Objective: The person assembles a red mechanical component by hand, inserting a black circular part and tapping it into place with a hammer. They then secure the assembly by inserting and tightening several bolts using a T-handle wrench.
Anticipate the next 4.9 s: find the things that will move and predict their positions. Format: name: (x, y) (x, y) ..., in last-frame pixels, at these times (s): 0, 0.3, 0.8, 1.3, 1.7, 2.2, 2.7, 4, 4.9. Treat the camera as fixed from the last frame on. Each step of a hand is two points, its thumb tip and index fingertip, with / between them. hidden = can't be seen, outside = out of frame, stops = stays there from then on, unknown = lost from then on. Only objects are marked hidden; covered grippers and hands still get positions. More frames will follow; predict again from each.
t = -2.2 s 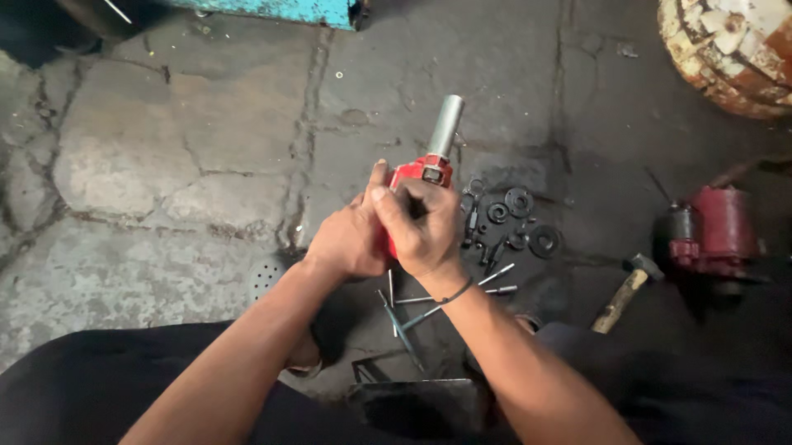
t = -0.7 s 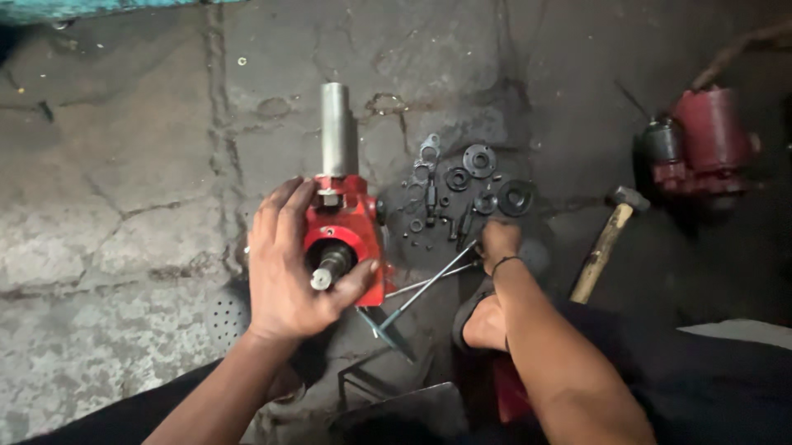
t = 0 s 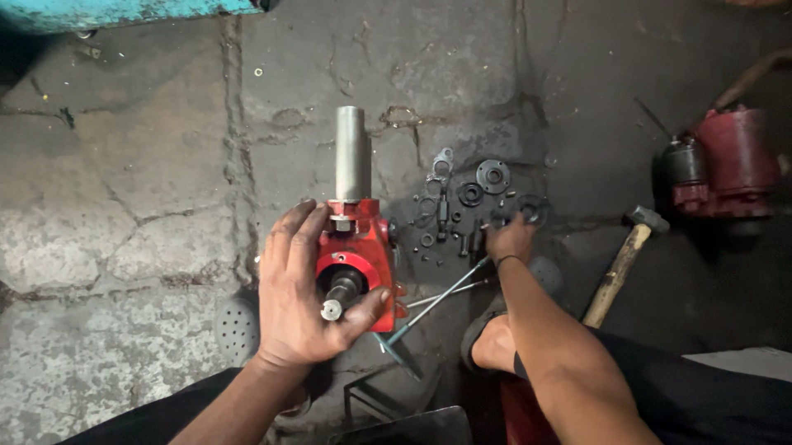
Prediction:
red pump housing with steel plungers: (353, 262) (345, 263) (347, 270) (329, 272) (315, 279) (324, 273) (331, 263) stops
black ring seal: (500, 216) (494, 229) (448, 139) (331, 254) (311, 310) (320, 307) (329, 293) (332, 286) (335, 292)
left hand: (380, 293)/(321, 208) (378, 293)/(318, 208) (381, 299)/(318, 212) (259, 239)/(284, 232) (288, 265)/(304, 278) (314, 292)/(304, 294) (315, 282)/(283, 248) (316, 275)/(247, 224) (337, 317)/(255, 235)
right hand: (487, 230)/(515, 218) (494, 224)/(515, 220) (460, 130)/(463, 129) (375, 222)/(360, 209) (343, 276)/(330, 261) (343, 283)/(329, 257) (351, 280)/(371, 245) (353, 277)/(378, 234) (337, 327)/(369, 234)

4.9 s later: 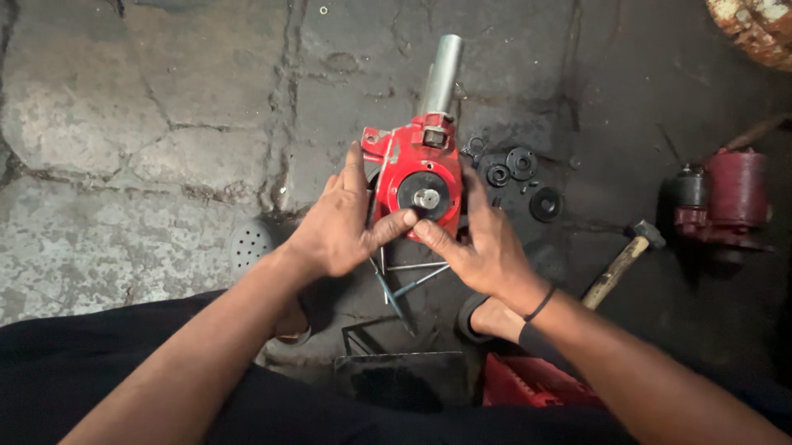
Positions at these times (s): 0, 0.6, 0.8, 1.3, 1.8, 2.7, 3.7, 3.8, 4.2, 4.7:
red pump housing with steel plungers: (421, 177) (426, 177) (435, 174) (438, 174) (430, 176) stops
wooden-handled hammer: (616, 267) (616, 267) (616, 267) (616, 267) (674, 251) (557, 296) (552, 261) (550, 268) (584, 189) (574, 181)
left hand: (415, 221)/(350, 139) (425, 236)/(374, 118) (436, 236)/(391, 90) (445, 223)/(404, 119) (438, 231)/(397, 122) (403, 237)/(391, 120) (405, 241)/(392, 122) (421, 246)/(394, 114) (429, 230)/(398, 117) (432, 231)/(400, 121)
right hand: (420, 226)/(455, 157) (666, 186)/(680, 163) (688, 185)/(690, 191) (637, 204)/(650, 211) (696, 168)/(712, 155) (583, 326)/(572, 280) (534, 293)/(564, 246) (537, 309)/(561, 260) (599, 234)/(616, 237) (580, 227)/(613, 222)

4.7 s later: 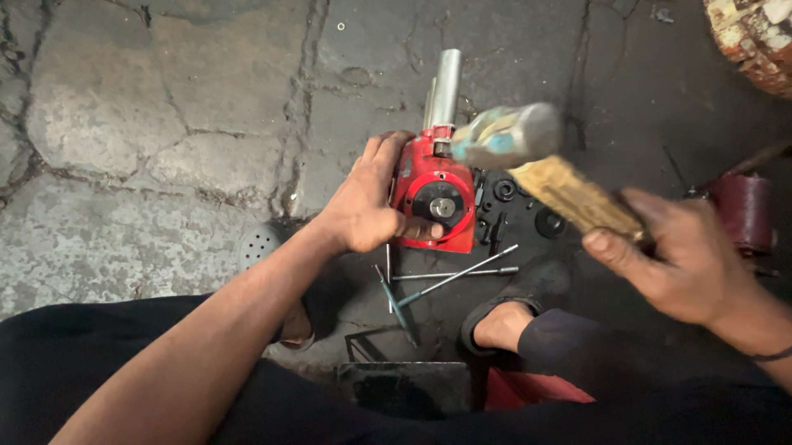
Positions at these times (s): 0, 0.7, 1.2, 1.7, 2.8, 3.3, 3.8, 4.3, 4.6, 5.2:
red pump housing with steel plungers: (437, 190) (435, 188) (436, 188) (437, 184) (437, 181) (437, 183) (435, 183) (437, 184) (437, 185) (416, 189)
wooden-handled hammer: (575, 195) (555, 217) (572, 214) (573, 280) (567, 255) (564, 268) (574, 245) (579, 201) (543, 200) (531, 188)
left hand: (436, 239)/(409, 132) (433, 236)/(407, 133) (433, 236)/(407, 131) (419, 258)/(396, 128) (412, 242)/(396, 127) (412, 245)/(393, 133) (414, 247)/(392, 131) (413, 249)/(391, 131) (417, 250)/(391, 130) (385, 247)/(399, 122)
right hand: (582, 239)/(614, 235) (565, 252)/(595, 227) (569, 255)/(597, 228) (574, 314)/(590, 264) (577, 290)/(596, 256) (561, 303)/(579, 264) (574, 285)/(597, 250) (570, 237)/(612, 227) (544, 229)/(567, 205) (518, 218)/(540, 177)

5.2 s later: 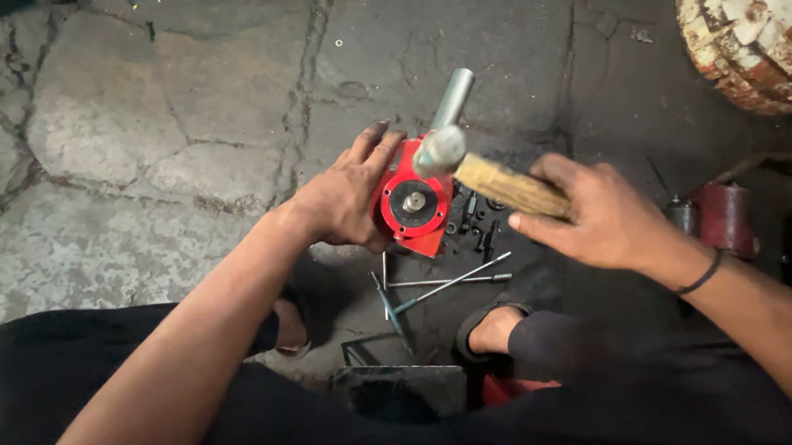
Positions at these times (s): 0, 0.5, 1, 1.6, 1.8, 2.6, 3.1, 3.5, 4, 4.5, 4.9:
red pump housing with steel plungers: (415, 194) (425, 195) (430, 182) (429, 188) (429, 186) (431, 190) (429, 193) (430, 193) (428, 192) (432, 185) (430, 185)
wooden-handled hammer: (526, 193) (522, 195) (511, 250) (527, 267) (527, 254) (561, 208) (571, 186) (582, 178) (573, 170) (513, 248) (531, 255)
left hand: (384, 250)/(398, 129) (398, 253)/(393, 132) (405, 251)/(388, 133) (412, 256)/(390, 136) (407, 250)/(390, 137) (411, 253)/(392, 138) (409, 254)/(389, 137) (408, 254)/(390, 133) (406, 250)/(388, 136) (411, 253)/(394, 134) (404, 256)/(392, 132)
right hand: (513, 221)/(534, 182) (503, 220)/(525, 180) (497, 276)/(509, 232) (505, 295)/(511, 254) (505, 282)/(514, 243) (537, 235)/(557, 201) (517, 209)/(535, 166) (521, 197)/(533, 160) (523, 194)/(539, 156) (503, 276)/(508, 232) (515, 282)/(519, 244)

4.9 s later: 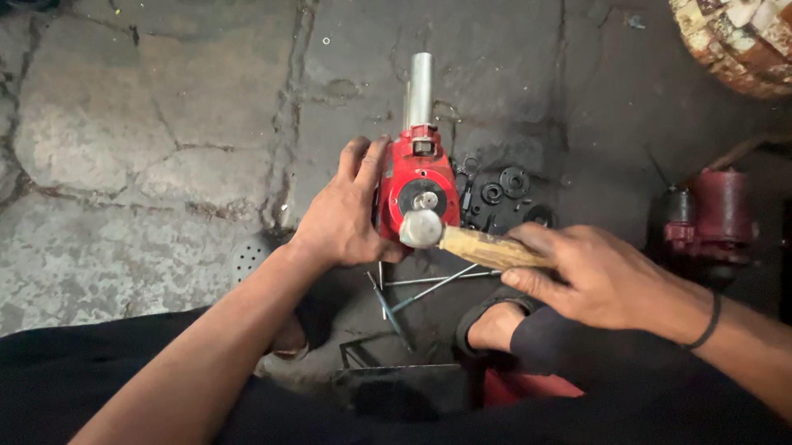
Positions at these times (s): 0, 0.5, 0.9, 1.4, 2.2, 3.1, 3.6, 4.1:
red pump housing with steel plungers: (420, 184) (420, 184) (417, 187) (418, 185) (412, 182) (411, 187) (464, 141) (435, 195)
black ring seal: (421, 199) (421, 199) (421, 199) (421, 199) (421, 199) (408, 183) hidden hidden
wooden-handled hammer: (510, 253) (554, 234) (547, 212) (553, 194) (661, 249) (619, 276) stops
left hand: (396, 256)/(379, 133) (400, 249)/(377, 134) (400, 255)/(377, 135) (407, 256)/(375, 134) (438, 213)/(368, 131) (427, 177)/(386, 131) (392, 104)/(399, 51) (356, 142)/(371, 154)
right hand: (505, 279)/(509, 240) (551, 259)/(551, 225) (536, 232)/(550, 198) (543, 220)/(559, 183) (678, 256)/(689, 248) (621, 209)/(622, 200) (608, 144)/(593, 154) (525, 132)/(514, 198)

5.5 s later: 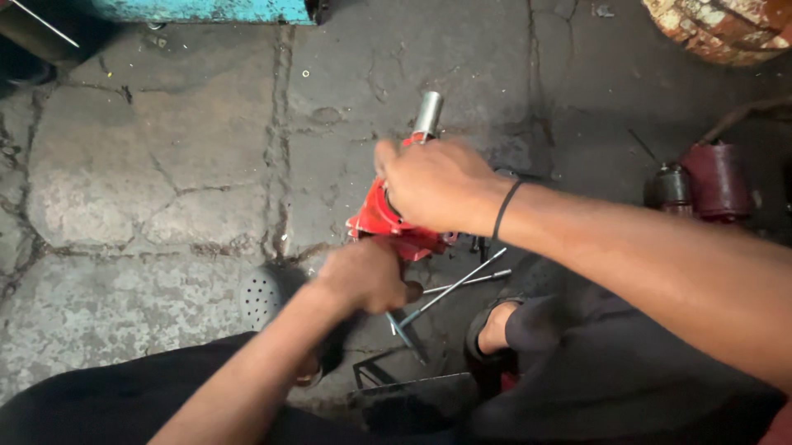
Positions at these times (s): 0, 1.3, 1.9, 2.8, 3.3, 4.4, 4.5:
red pump housing with steel plungers: (398, 210) (421, 184) (426, 185) (417, 184) (412, 187) (402, 192) (403, 194)
black ring seal: (499, 188) (499, 188) (490, 187) (484, 198) (499, 82) (357, 181) (358, 182)
left hand: (415, 293)/(384, 278) (434, 208)/(397, 153) (431, 210)/(401, 155) (425, 207)/(394, 150) (419, 206)/(389, 155) (380, 171)/(383, 170) (379, 179)/(383, 175)
right hand: (395, 187)/(397, 168) (487, 211)/(493, 196) (481, 213)/(489, 205) (476, 223)/(481, 212) (518, 102)/(528, 68) (417, 202)/(415, 162) (410, 207)/(406, 160)

